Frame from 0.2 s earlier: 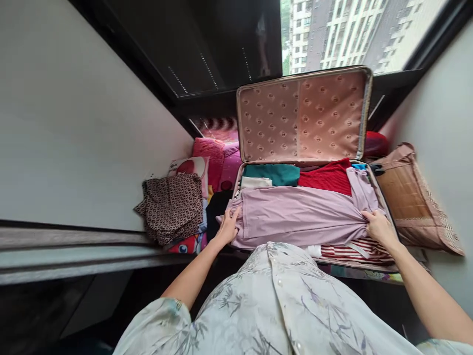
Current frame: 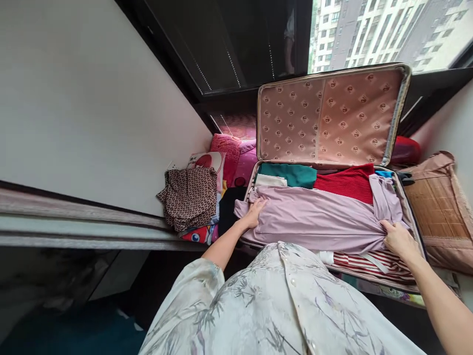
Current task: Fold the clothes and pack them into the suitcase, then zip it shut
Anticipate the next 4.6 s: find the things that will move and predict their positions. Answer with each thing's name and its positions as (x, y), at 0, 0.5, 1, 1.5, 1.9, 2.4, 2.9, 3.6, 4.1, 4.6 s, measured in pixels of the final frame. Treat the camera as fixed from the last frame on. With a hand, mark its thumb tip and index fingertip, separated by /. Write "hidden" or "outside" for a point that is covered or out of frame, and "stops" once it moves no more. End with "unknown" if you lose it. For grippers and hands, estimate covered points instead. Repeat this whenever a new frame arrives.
lilac trousers: (318, 219) (319, 220) (324, 216) (326, 219) (321, 219) (314, 220) (318, 221) (330, 224) stops
left hand: (257, 221)/(265, 200) (238, 204)/(237, 206) (265, 210)/(251, 196) (274, 222)/(265, 202) (272, 222)/(265, 203) (272, 237)/(266, 209) (273, 238)/(266, 210) (261, 230)/(259, 215) (199, 192)/(196, 185) (202, 171)/(200, 167)

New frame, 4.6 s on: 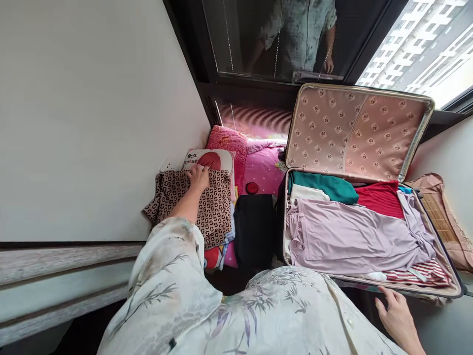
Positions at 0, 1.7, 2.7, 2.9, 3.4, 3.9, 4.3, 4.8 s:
black folded garment: (255, 230) (318, 250) (315, 212) (318, 213) (316, 209) (317, 214) (321, 216) (321, 217)
left hand: (217, 176)/(213, 169) (364, 269)/(342, 237) (320, 252)/(321, 232) (320, 256)/(321, 235) (316, 274)/(308, 277) (345, 280)/(342, 272) (313, 267)/(316, 260) (299, 252)/(302, 249)
right hand: (378, 296)/(375, 289) (391, 320)/(329, 263) (338, 239)/(335, 221) (331, 235)/(328, 217) (312, 236)/(306, 222) (336, 232)/(331, 218) (335, 273)/(325, 267) (353, 267)/(345, 265)

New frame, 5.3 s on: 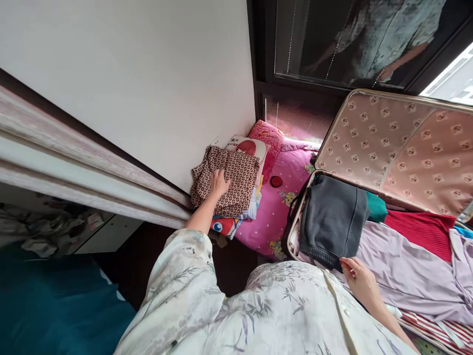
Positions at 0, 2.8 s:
brown patterned garment: (225, 180) (456, 284)
left hand: (229, 179)/(225, 170) (408, 234)/(375, 210)

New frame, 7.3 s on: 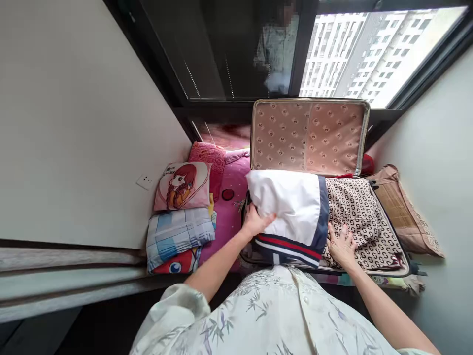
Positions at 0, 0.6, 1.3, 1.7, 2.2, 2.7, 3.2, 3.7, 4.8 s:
white and navy jacket: (287, 215) (299, 217) (295, 214) (291, 217) (281, 215) stops
blue plaid cloth: (180, 235) (180, 235) (180, 235) (180, 235) (180, 235) (179, 231) (188, 235) (290, 210) (292, 210)
left hand: (271, 217)/(256, 203) (284, 214)/(281, 206) (284, 219)/(275, 193) (292, 223)/(283, 202) (235, 217)/(237, 215) (176, 227)/(179, 229) (174, 246)/(176, 239) (275, 209)/(263, 190) unknown
right hand: (326, 239)/(330, 224) (315, 217)/(315, 203) (294, 207)/(294, 191) (286, 205)/(288, 195) (285, 209)/(284, 196) (269, 221)/(269, 210) (269, 220)/(268, 208) (332, 211)/(333, 204) (271, 209)/(268, 200)

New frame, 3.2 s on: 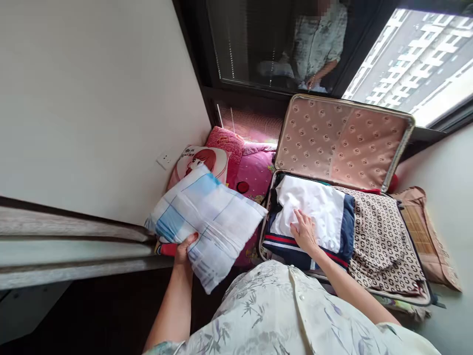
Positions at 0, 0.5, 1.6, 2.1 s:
blue plaid cloth: (207, 223) (318, 218) stops
left hand: (197, 234)/(197, 227) (306, 214)/(294, 192) unknown
right hand: (294, 224)/(293, 211) (363, 227)/(362, 219) (294, 212)/(292, 202) (294, 207)/(297, 195)

